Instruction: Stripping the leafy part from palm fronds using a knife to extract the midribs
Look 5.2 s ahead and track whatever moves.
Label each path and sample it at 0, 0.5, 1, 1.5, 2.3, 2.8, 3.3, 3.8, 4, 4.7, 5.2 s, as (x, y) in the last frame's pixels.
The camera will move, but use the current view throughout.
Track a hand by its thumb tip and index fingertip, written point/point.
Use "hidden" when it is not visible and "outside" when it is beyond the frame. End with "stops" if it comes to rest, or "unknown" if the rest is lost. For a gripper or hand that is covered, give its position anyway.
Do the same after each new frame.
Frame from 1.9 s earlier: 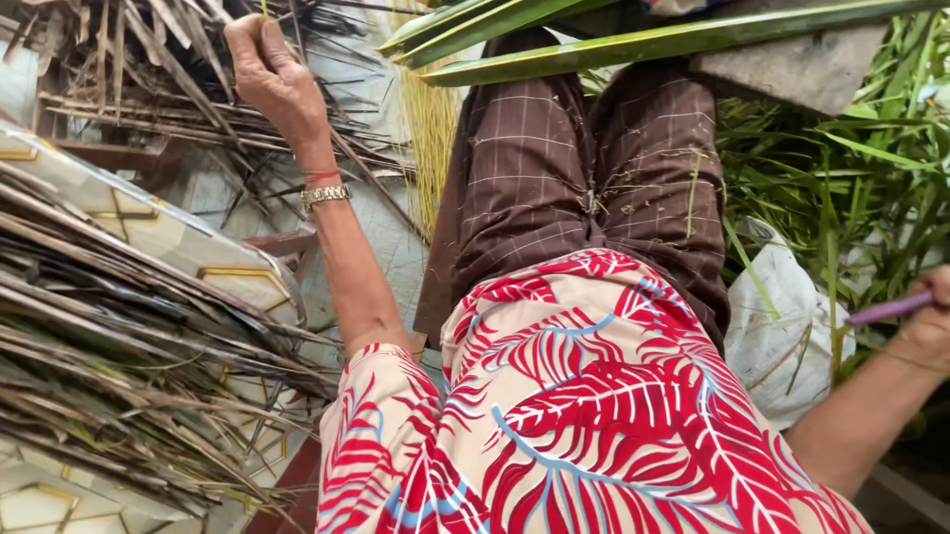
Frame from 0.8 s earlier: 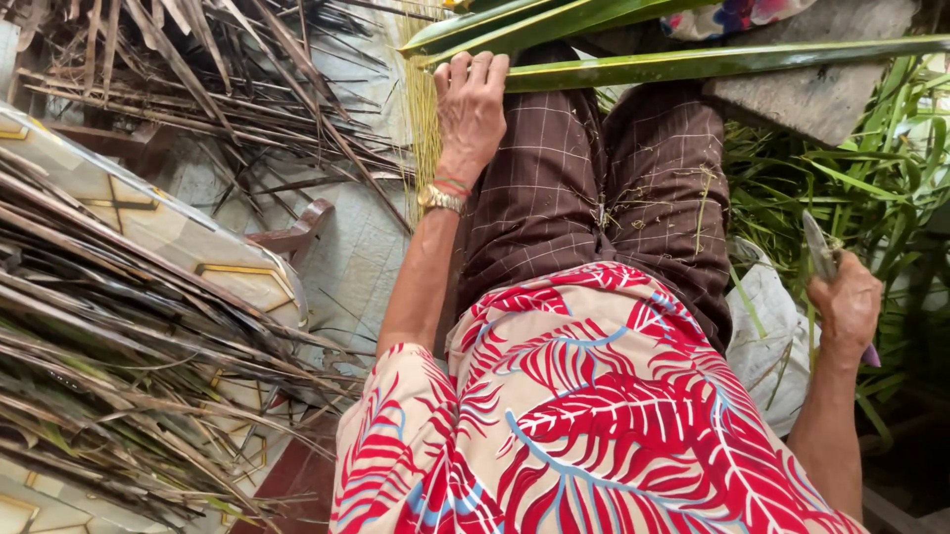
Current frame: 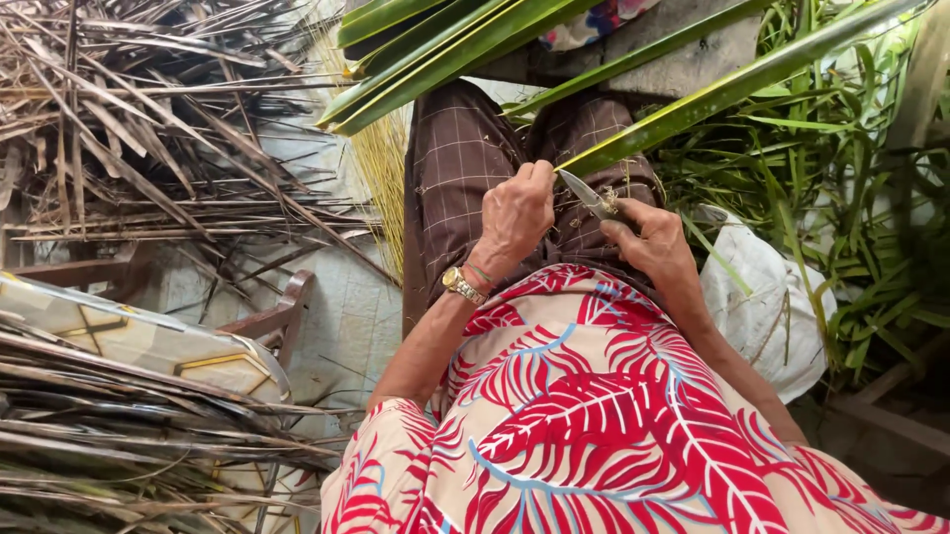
purple-handled knife: (601, 208) (607, 202) (661, 147) (919, 219) (867, 319) (770, 311) (677, 219) (678, 204) (691, 200) (725, 189) (659, 236)
green palm leaflet with yellow midrib: (735, 86) (708, 86) (741, 104) (733, 148) (643, 105) (619, 50) (730, 111) (735, 120) (727, 104) (710, 104) (717, 127)
left hand: (550, 176)/(545, 184) (562, 168)/(558, 172) (572, 182)/(557, 188) (486, 129)/(475, 148) (489, 86)/(490, 91) (554, 98)/(551, 106) (659, 163)/(657, 167) (685, 160)/(687, 159) (704, 156)/(710, 153) (654, 164)/(654, 168) (640, 186)/(647, 198)
right hand: (607, 226)/(602, 212) (612, 220)/(612, 209) (663, 153)/(666, 148) (933, 197)/(939, 199) (895, 297)/(900, 299) (819, 256)/(820, 260) (684, 168)/(684, 178) (683, 153)/(691, 166) (698, 145)/(704, 153) (712, 192)/(719, 165) (649, 214)/(652, 186)

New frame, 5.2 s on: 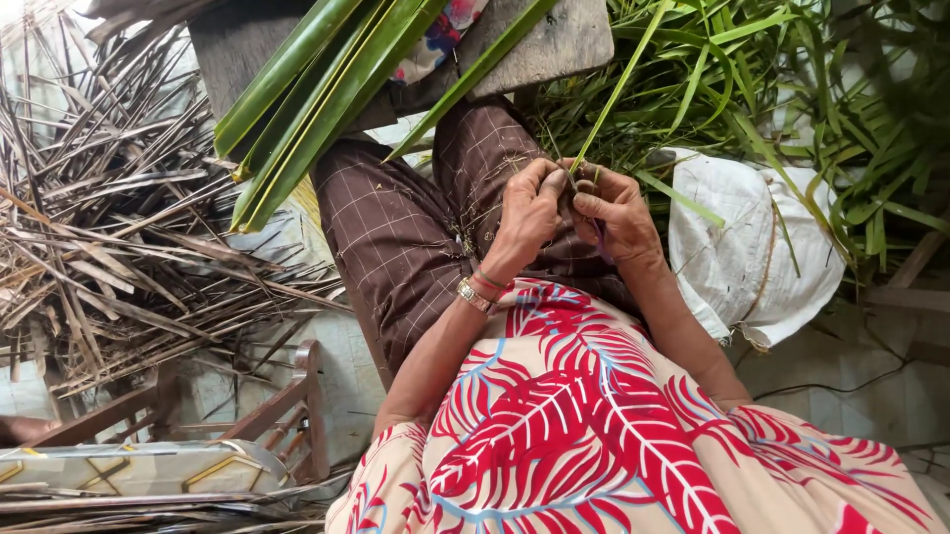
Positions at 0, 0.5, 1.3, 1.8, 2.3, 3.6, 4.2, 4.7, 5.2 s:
purple-handled knife: (594, 215) (609, 168) (616, 158) (626, 130) (581, 152) (579, 157) (611, 160) (535, 206) (541, 195)
green palm leaflet with yellow midrib: (619, 86) (621, 95) (608, 128) (586, 133) (566, 138) (472, 119) (581, 139) (565, 129) (569, 124)
left hand: (557, 174)/(568, 184) (564, 197)/(574, 205) (490, 249)/(498, 258) (425, 264)/(429, 275) (527, 190)/(525, 187) (449, 168)/(446, 161) (507, 212)/(515, 210) (518, 188)/(523, 189) (532, 184)/(534, 188)
right hand: (575, 198)/(570, 169) (600, 165)/(592, 145) (618, 130)/(611, 117) (629, 103)/(623, 90) (577, 145)/(571, 122) (577, 162)/(574, 123) (605, 146)/(602, 120) (535, 219)/(527, 175) (546, 200)/(544, 170)

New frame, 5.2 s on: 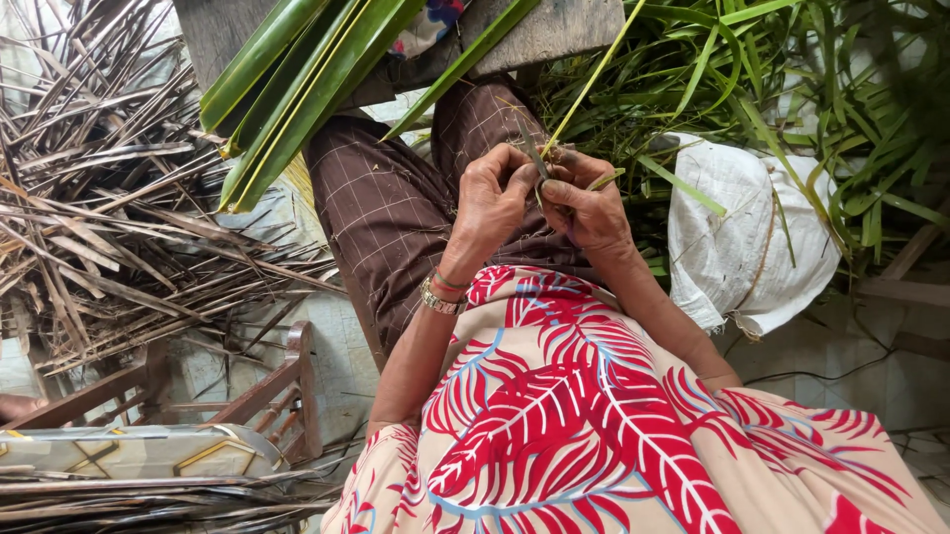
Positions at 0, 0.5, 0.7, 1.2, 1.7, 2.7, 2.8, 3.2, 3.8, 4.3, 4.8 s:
purple-handled knife: (543, 181) (546, 182) (573, 157) (621, 115) (577, 148) (684, 105) (695, 113) (718, 114) (550, 153) (570, 158) (637, 121)
green palm leaflet with yellow midrib: (576, 107) (566, 90) (572, 103) (573, 115) (565, 118) (491, 145) (491, 146) (483, 122) (550, 137) (577, 137) (595, 127)
left hand: (534, 169)/(537, 173) (522, 164)/(526, 165) (526, 184)/(523, 189) (434, 240)/(435, 240) (524, 165)/(523, 167) (278, 260)/(276, 253) (260, 256)/(256, 250) (213, 213)/(213, 213) (513, 169)/(522, 168) (526, 191)/(529, 191) (493, 211)/(496, 212)
right hand: (548, 187)/(547, 154) (538, 164)/(533, 141) (571, 123)/(559, 98) (637, 69)/(626, 53) (576, 127)/(566, 103) (708, 70)/(695, 59) (724, 73)/(713, 61) (758, 80)/(747, 70) (552, 170)/(554, 134) (571, 165)/(560, 139) (629, 103)/(627, 90)

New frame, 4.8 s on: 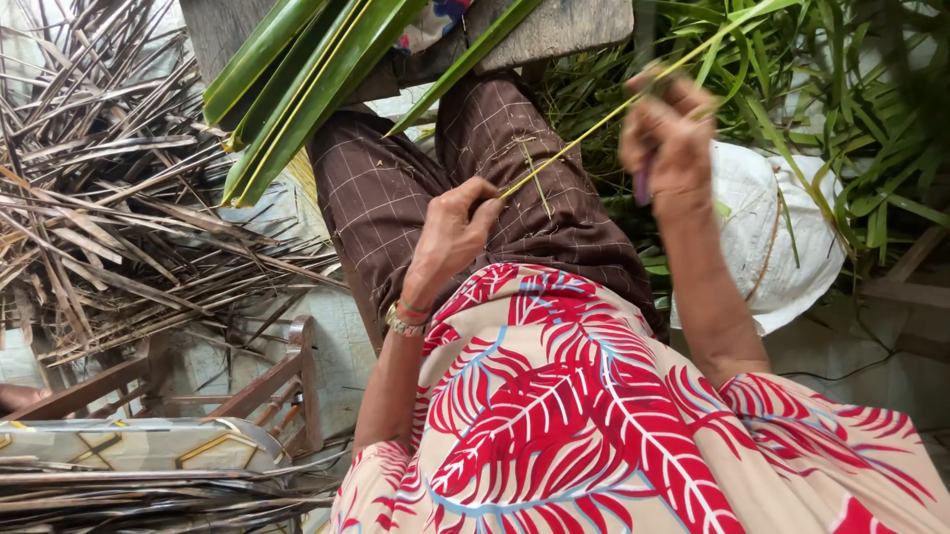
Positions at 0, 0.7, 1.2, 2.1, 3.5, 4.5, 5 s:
purple-handled knife: (644, 116) (650, 115) (555, 175) (638, 112) (551, 184) (651, 113) (643, 112)
left hand: (496, 205)/(500, 206) (518, 207)/(524, 211) (537, 178)/(542, 185) (533, 210)/(538, 220) (535, 187)/(541, 196) (497, 235)/(500, 237) (488, 243)/(491, 246)
right hand: (637, 97)/(635, 85) (649, 85)/(641, 76) (552, 186)/(550, 156) (632, 103)/(621, 94) (554, 193)/(550, 164) (651, 94)/(635, 80) (643, 98)/(629, 84)

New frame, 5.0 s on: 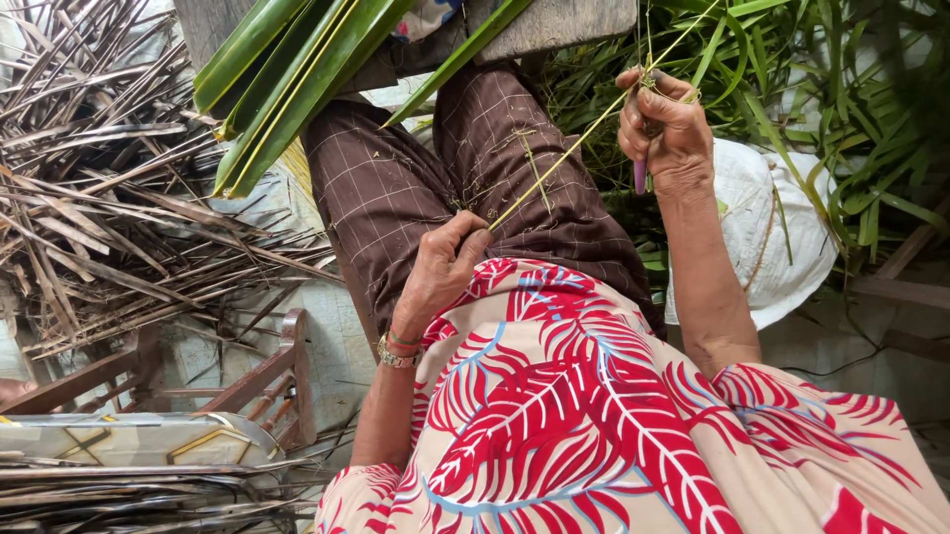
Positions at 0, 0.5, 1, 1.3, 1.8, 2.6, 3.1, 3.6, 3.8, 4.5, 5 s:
purple-handled knife: (641, 107) (707, 85) (587, 149) (652, 109) (729, 87) (599, 146) (638, 110) (690, 90) (660, 109) (626, 127) (653, 111)
green palm leaflet with yellow midrib: (606, 116) (598, 129) (598, 116) (597, 121) (594, 117) (600, 117) (592, 119) (572, 130) (578, 119) (605, 112) (588, 117)
left hand: (485, 239)/(488, 241) (446, 253)/(448, 251) (492, 220)/(496, 219) (461, 236)/(461, 237) (386, 249)/(388, 244) (485, 224)/(495, 237) (450, 242)/(457, 250) (389, 258)/(397, 265) (425, 239)/(431, 235) (479, 222)/(480, 222) (418, 240)/(420, 235)
right hand: (641, 93)/(627, 78) (716, 47)/(701, 37) (582, 147)/(571, 130) (654, 81)/(638, 76) (747, 36)/(732, 29) (591, 146)/(580, 123) (637, 88)/(623, 73) (697, 54)/(688, 40) (650, 82)/(639, 66) (625, 103)/(609, 93) (663, 76)/(645, 63)

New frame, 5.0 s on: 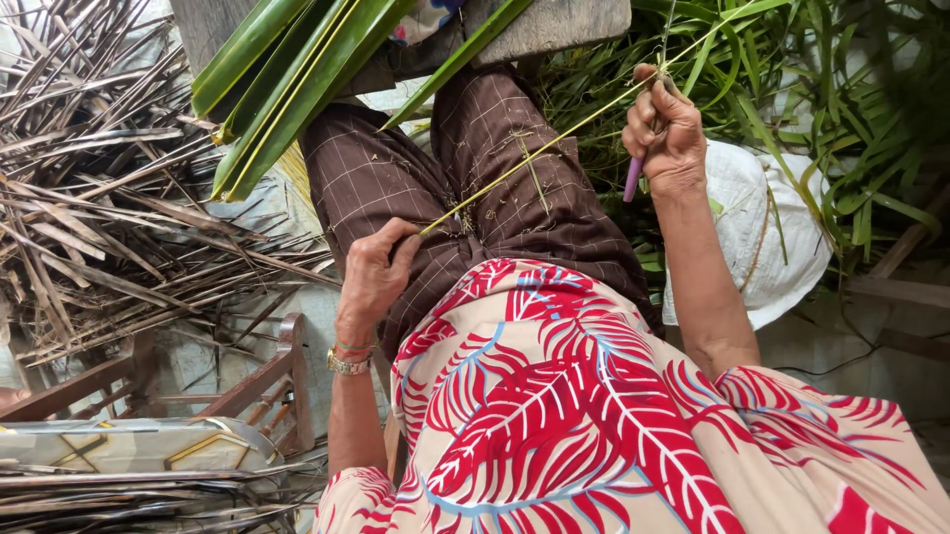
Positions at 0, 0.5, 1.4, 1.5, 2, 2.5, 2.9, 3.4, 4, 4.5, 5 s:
purple-handled knife: (650, 116) (651, 112) (733, 103) (712, 128) (566, 192) (591, 154) (564, 181) (621, 138) (576, 190) (613, 159) (626, 150)
green palm leaflet with yellow midrib: (586, 122) (573, 125) (214, 163) (151, 184) (328, 219) (440, 214) (472, 252) (465, 274) (474, 252) (460, 269) (474, 245)
left hand: (417, 242)/(419, 237) (377, 246)/(377, 242) (211, 247)/(219, 247) (231, 219)/(231, 216) (518, 157)/(511, 151) (528, 177)/(522, 154) (539, 191)/(544, 196) (531, 218)/(540, 222) (532, 200)/(539, 199) (524, 210)/(537, 208) (526, 193)/(525, 193)
right hand: (660, 82)/(642, 68) (661, 82)/(643, 69) (775, 63)/(759, 53) (744, 73)/(728, 72) (561, 164)/(546, 147) (592, 139)/(584, 125) (569, 178)/(564, 155) (620, 128)/(616, 116) (567, 183)/(560, 168) (599, 143)/(592, 132) (620, 147)/(613, 122)

